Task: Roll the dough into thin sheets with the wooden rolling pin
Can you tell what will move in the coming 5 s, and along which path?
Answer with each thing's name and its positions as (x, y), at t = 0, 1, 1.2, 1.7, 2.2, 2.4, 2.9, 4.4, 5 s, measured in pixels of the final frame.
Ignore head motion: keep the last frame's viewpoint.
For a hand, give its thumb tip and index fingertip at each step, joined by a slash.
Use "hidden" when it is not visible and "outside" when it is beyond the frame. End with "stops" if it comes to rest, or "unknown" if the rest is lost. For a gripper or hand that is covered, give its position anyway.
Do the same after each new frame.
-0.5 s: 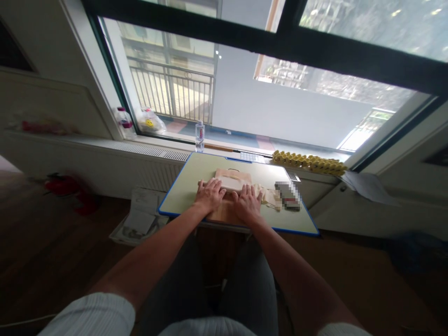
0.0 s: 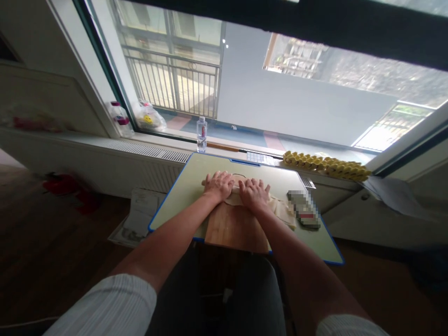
wooden rolling pin: (234, 189) (235, 180) (239, 176) (254, 178) (254, 185) (252, 181) (222, 191) (224, 202) (229, 188)
long sheet of dough: (248, 199) (248, 199) (248, 199) (247, 196) (247, 198) (246, 196) (237, 198) stops
left hand: (234, 181)/(232, 175) (229, 165)/(227, 159) (220, 178)/(214, 176) (220, 187)/(217, 186) (227, 190)/(227, 186) (222, 188)/(222, 186) (196, 192)/(196, 185) (219, 192)/(216, 182) (224, 174)/(221, 171)
right hand: (241, 182)/(246, 181) (235, 182)/(236, 181) (242, 179)/(243, 181) (258, 182)/(258, 184) (259, 190)/(260, 191) (257, 187)/(257, 189) (231, 192)/(230, 192) (232, 198)/(241, 189) (234, 176)/(240, 172)

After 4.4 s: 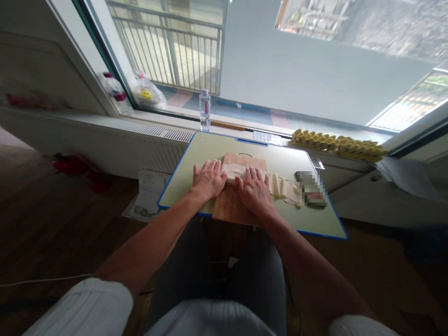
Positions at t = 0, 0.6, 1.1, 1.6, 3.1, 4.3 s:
wooden rolling pin: (230, 181) (234, 168) (234, 168) (234, 179) (235, 167) (233, 182)
left hand: (225, 171)/(221, 161) (230, 153)/(226, 150) (229, 147)/(226, 148) (227, 168)/(226, 162) (233, 152)/(230, 147) (230, 169)/(226, 159)
right hand: (238, 177)/(247, 168) (240, 155)/(246, 151) (241, 149)/(247, 148) (242, 171)/(250, 164) (242, 155)/(249, 150) (241, 175)/(246, 167)

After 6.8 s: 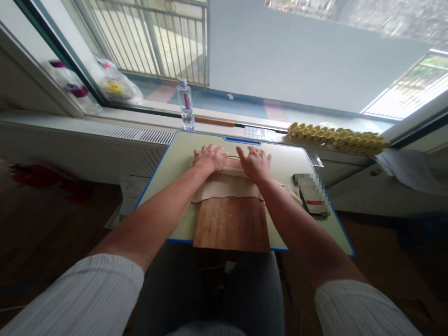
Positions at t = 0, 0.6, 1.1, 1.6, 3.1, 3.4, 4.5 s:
wooden rolling pin: (231, 171) (229, 192) (228, 191) (231, 170) (230, 172) (230, 168) (225, 189)
left hand: (228, 153)/(224, 150) (223, 181)/(222, 171) (224, 179)/(221, 169) (230, 151)/(226, 146) (228, 156)/(226, 150) (229, 152)/(226, 146) (223, 189)/(219, 173)
right hand: (239, 147)/(246, 150) (237, 180)/(246, 171) (237, 178)/(245, 169) (235, 148)/(246, 146) (234, 155)/(241, 151) (234, 152)/(241, 148) (233, 186)/(245, 174)

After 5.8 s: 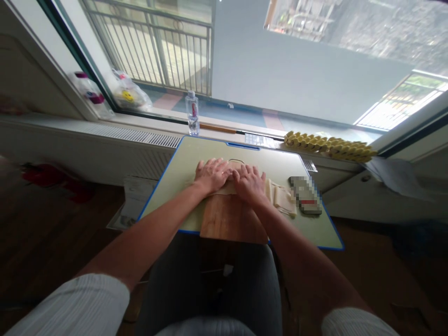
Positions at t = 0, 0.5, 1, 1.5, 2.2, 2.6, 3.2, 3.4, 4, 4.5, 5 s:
wooden rolling pin: (230, 179) (228, 179) (224, 166) (245, 170) (260, 191) (299, 202) (238, 198) (236, 197) (236, 204) (239, 202) (231, 212)
long sheet of dough: (239, 188) (239, 188) (239, 188) (233, 184) (245, 188) (266, 181) (250, 194) (248, 195) (243, 198) stops
left hand: (229, 171)/(229, 163) (221, 178)/(220, 162) (205, 169)/(201, 157) (201, 185)/(202, 181) (225, 166)/(218, 167) (249, 164)/(246, 165) (218, 206)/(217, 205) (212, 212)/(208, 214) (234, 182)/(230, 172) (237, 179)/(237, 167) (226, 192)/(227, 178)
right hand: (234, 172)/(241, 165) (233, 183)/(243, 166) (231, 169)/(233, 164) (249, 178)/(251, 178) (266, 207)/(264, 205) (298, 219)/(292, 218) (243, 207)/(247, 207) (239, 206)/(244, 205) (246, 197)/(249, 189) (250, 192)/(257, 180) (240, 207)/(250, 191)

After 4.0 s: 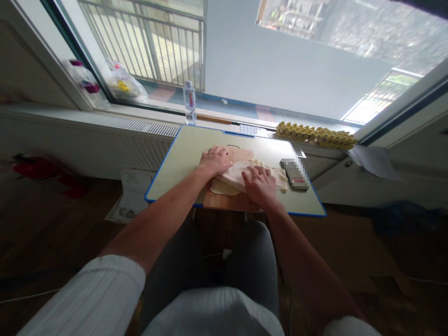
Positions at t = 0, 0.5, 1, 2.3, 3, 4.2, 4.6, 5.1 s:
wooden rolling pin: (234, 183) (238, 182) (230, 190) (228, 193) (232, 182) (232, 182) (228, 192) (229, 189)
left hand: (233, 163)/(228, 155) (236, 161)/(234, 151) (226, 171)/(226, 161) (222, 179)/(221, 167) (230, 165)/(226, 155) (232, 159)/(227, 153) (228, 174)/(223, 163) (228, 171)/(224, 161)
right hand: (244, 174)/(246, 169) (247, 171)/(253, 161) (239, 182)/(247, 171) (238, 188)/(246, 176) (236, 171)/(242, 162) (239, 166)/(244, 155) (236, 180)/(241, 168) (235, 177)/(241, 166)

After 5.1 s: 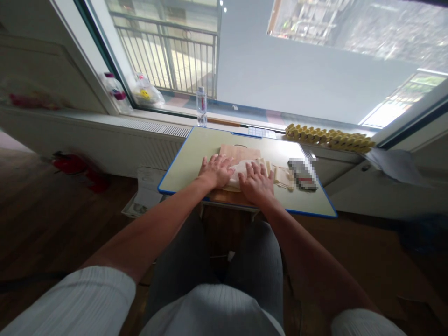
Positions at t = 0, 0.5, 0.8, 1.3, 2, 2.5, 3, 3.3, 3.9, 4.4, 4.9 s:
wooden rolling pin: (234, 185) (239, 175) (234, 181) (233, 190) (237, 174) (236, 183) (230, 177) (232, 178) (230, 167) (232, 176) (230, 165)
left hand: (234, 168)/(231, 158) (239, 150)/(234, 145) (234, 164)/(232, 155) (229, 178)/(229, 166) (237, 154)/(234, 150) (231, 171)/(230, 164) (222, 180)/(221, 176) (230, 171)/(227, 166) (226, 152)/(224, 150) (230, 170)/(229, 162) (225, 150)/(225, 149)
right hand: (241, 173)/(247, 163) (247, 157)/(253, 151) (241, 170)/(248, 161) (237, 189)/(244, 177) (243, 161)/(250, 154) (241, 187)/(245, 178) (241, 171)/(240, 174) (240, 166)/(243, 159) (234, 152)/(233, 147) (241, 166)/(244, 158) (234, 150)/(234, 146)

